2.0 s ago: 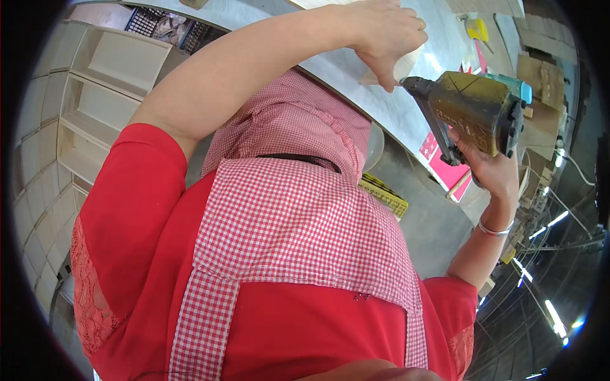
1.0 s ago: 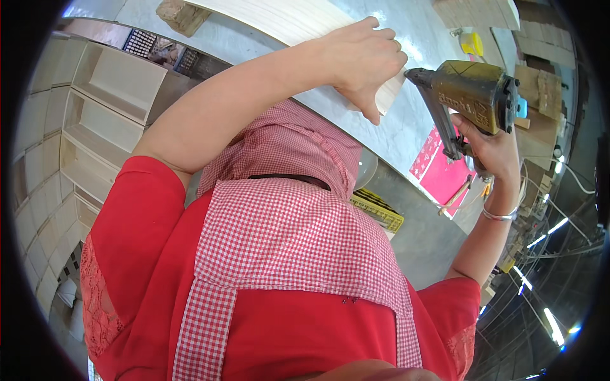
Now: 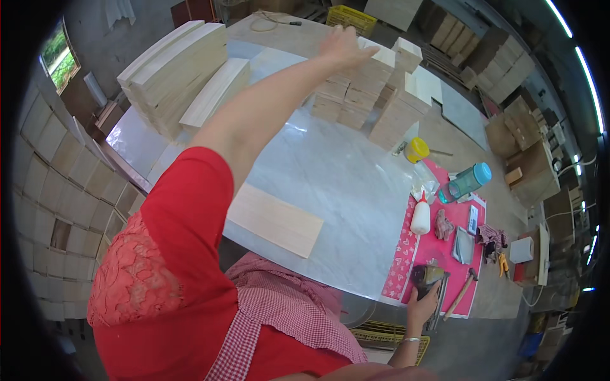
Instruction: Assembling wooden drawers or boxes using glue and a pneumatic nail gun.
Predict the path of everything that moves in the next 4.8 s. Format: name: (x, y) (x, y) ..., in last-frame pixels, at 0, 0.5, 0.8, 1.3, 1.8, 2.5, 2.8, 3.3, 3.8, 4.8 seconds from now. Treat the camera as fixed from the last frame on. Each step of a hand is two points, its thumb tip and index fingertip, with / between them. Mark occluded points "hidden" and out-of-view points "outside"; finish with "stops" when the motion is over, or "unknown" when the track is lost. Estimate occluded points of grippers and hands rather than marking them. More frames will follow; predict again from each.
pneumatic nail gun: (428, 284) (423, 295) stops
small square wooden panel: (362, 46) (364, 32) (365, 23) (294, 108) (345, 171) (319, 182) (329, 181) (339, 178) (328, 173) (349, 177)
white glue bottle with red nozzle: (421, 215) (421, 215) (421, 215) (425, 216) (413, 234) (384, 247) (398, 240) (407, 232) (418, 225) (415, 222)
left hand: (377, 52)/(351, 32) (391, 56)/(363, 38) (364, 10)/(374, 21) (282, 109)/(291, 104) (321, 186)/(325, 182) (320, 190)/(329, 175) (322, 190)/(329, 175) (321, 189)/(327, 173) (315, 186)/(321, 179) (332, 186)/(341, 173)
right hand: (417, 291)/(439, 281) (439, 237)/(454, 230) (446, 226)/(460, 226) (419, 219)/(432, 221) (422, 253)/(446, 226) (387, 262)/(429, 232) (402, 250)/(436, 229) (412, 240)/(439, 226) (415, 236)/(439, 231) (431, 232)/(437, 224)

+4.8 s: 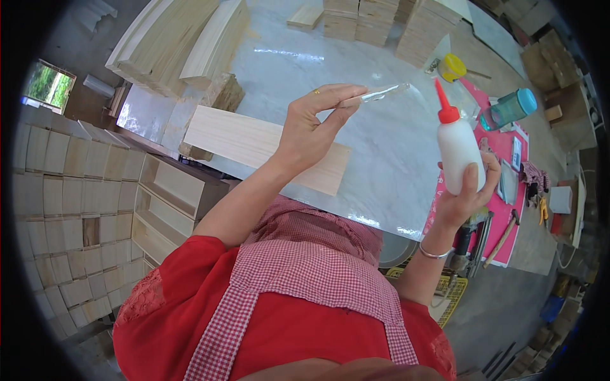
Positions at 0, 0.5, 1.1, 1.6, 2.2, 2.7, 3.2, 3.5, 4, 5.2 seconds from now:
long wooden board with end piece: (265, 145) (265, 145) (265, 145) (265, 145) (265, 145) (265, 145) (265, 145) (278, 132) (325, 127) (317, 155)
small square wooden panel: (374, 95) (364, 97) (364, 97) (403, 97) (399, 97) (385, 109) (398, 145) (430, 163) (437, 190) (420, 205)
white glue bottle with red nozzle: (458, 150) (443, 156) (468, 139) (463, 146) stops
left hand: (354, 107)/(363, 92) (346, 110)/(358, 89) (348, 105)/(356, 94) (380, 121)/(387, 99) (372, 123)/(380, 97) (371, 128)/(375, 105) (362, 164)/(374, 146) (225, 142)/(238, 143) (343, 108)/(368, 60) (398, 225)/(412, 200)
right hand: (477, 165)/(483, 155) (452, 169)/(474, 155) (466, 141)/(477, 148) (401, 136)/(422, 101) (393, 156)/(398, 110) (381, 147)/(403, 108) (362, 166)/(394, 129) (407, 173)/(429, 151) (416, 197)/(446, 178) (408, 208)/(409, 199)

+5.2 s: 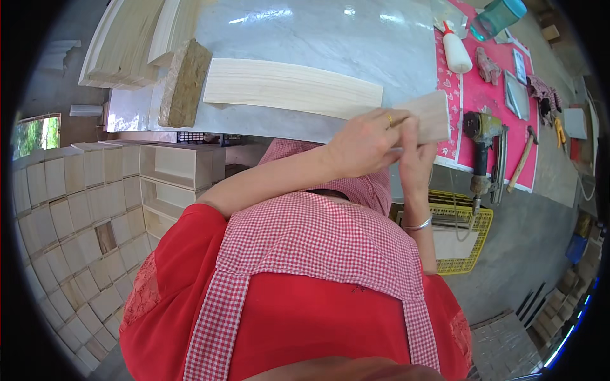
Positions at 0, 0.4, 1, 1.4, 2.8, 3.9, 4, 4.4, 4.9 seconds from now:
long wooden board with end piece: (294, 86) (294, 86) (281, 84) (286, 83) stops
small square wooden panel: (422, 118) (419, 124) (374, 103) (377, 104) (376, 104) (383, 105) stops
left hand: (403, 145)/(411, 113) (372, 131)/(383, 86) (363, 124)/(377, 66) (370, 130)/(383, 73) (360, 128)/(380, 70) (360, 125)/(375, 68) stops
right hand: (409, 123)/(409, 115) (408, 130)/(413, 125) (363, 118)/(383, 87) (359, 117)/(381, 88) (355, 128)/(389, 83) (365, 181)/(385, 125) (364, 180)/(387, 124) (354, 187)/(391, 129) (354, 180)/(398, 123)

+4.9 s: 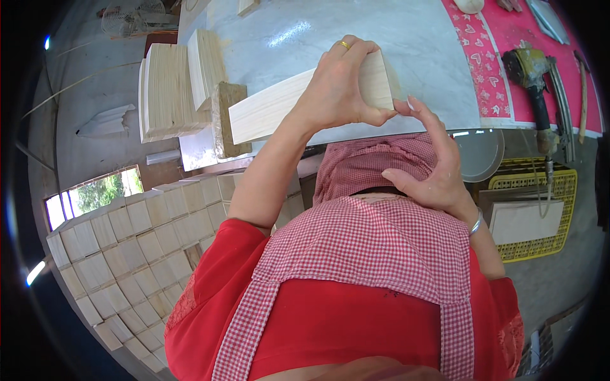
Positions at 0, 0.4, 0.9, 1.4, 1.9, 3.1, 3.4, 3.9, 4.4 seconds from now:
pneumatic nail gun: (533, 82) (533, 82) (533, 82) (533, 82) (533, 82) (474, 90) (434, 106) (401, 106) (388, 39)
long wooden board with end piece: (299, 96) (301, 100) (297, 98) (302, 103) (306, 103) (310, 79) (310, 83) (310, 85) (308, 89)
small square wooden panel: (393, 80) (398, 87) (387, 76) (373, 58) (355, 71) (381, 109) (380, 114) (380, 115) (371, 119)
left hand: (384, 114)/(376, 51) (386, 115)/(378, 53) (381, 109)/(372, 49) (385, 117)/(376, 57) (392, 115)/(382, 55) (405, 97)/(392, 43) (410, 98)/(393, 50) (412, 97)/(393, 51) (408, 102)/(380, 55)
right hand: (390, 172)/(414, 97) (383, 127)/(407, 54) (417, 161)/(427, 86) outside (513, 2)/(523, 6) (507, 114)/(507, 80) (485, 124)/(482, 76) (473, 122)/(472, 71) (462, 50)/(463, 11)

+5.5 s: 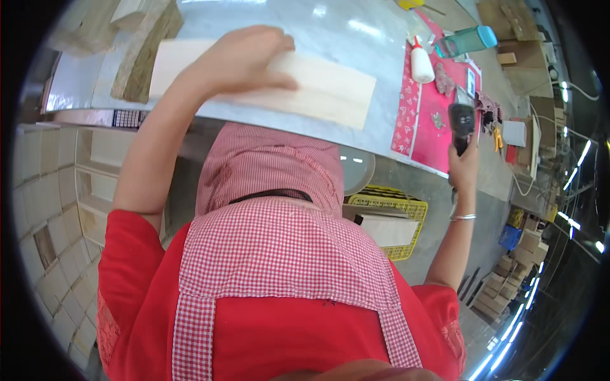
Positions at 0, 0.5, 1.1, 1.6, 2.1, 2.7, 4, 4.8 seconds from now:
pneumatic nail gun: (462, 120) (445, 129) (439, 141) stops
long wooden board with end piece: (267, 80) (285, 98) (283, 93) (289, 87) (289, 87) (289, 87) (289, 87) (294, 89)
small square wooden panel: hidden (387, 88) (378, 93) (366, 95) (352, 97) (352, 97) (352, 97) (393, 94)
white glue bottle with red nozzle: (420, 63) (420, 63) (442, 66) (337, 81) (256, 85) (264, 46) (374, 54) (454, 144)
left hand: (289, 80)/(279, 51) (294, 124)/(304, 106) (291, 112)/(292, 81) (303, 114)/(303, 101) (233, 130)/(236, 121) (226, 128)/(227, 121) (240, 124)/(242, 110) (310, 104)/(318, 71)
right hand: (454, 143)/(474, 125) (432, 125)/(455, 123) (441, 65)/(449, 73) (349, 91)/(371, 65) (267, 91)/(290, 50) (274, 44)/(297, 19) (402, 55)/(412, 45) (461, 151)/(466, 137)

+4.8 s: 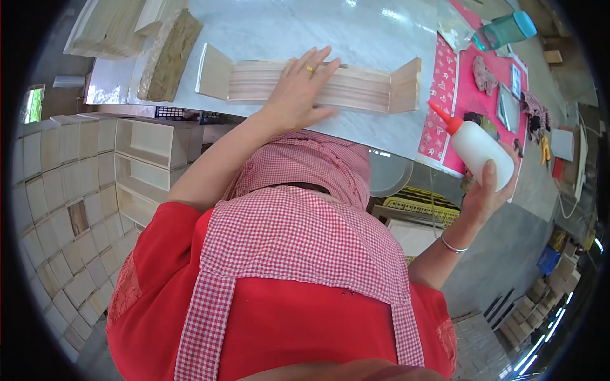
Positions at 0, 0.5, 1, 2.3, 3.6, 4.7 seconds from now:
long wooden board with end piece: (313, 85) (309, 79) (306, 81) (329, 93) stops
white glue bottle with red nozzle: (478, 150) (471, 145) (470, 116) (452, 61) stops
left hand: (331, 99)/(337, 65) (322, 102)/(332, 63) (322, 104)/(331, 64) (269, 22)/(319, 21) (255, 11)/(334, 11) (164, 43)/(293, 12)
right hand: (493, 160)/(502, 144) (480, 151)/(496, 134) (475, 118)/(493, 108) (462, 57)/(469, 67) (462, 66)/(482, 62) (327, 84)/(314, 65)

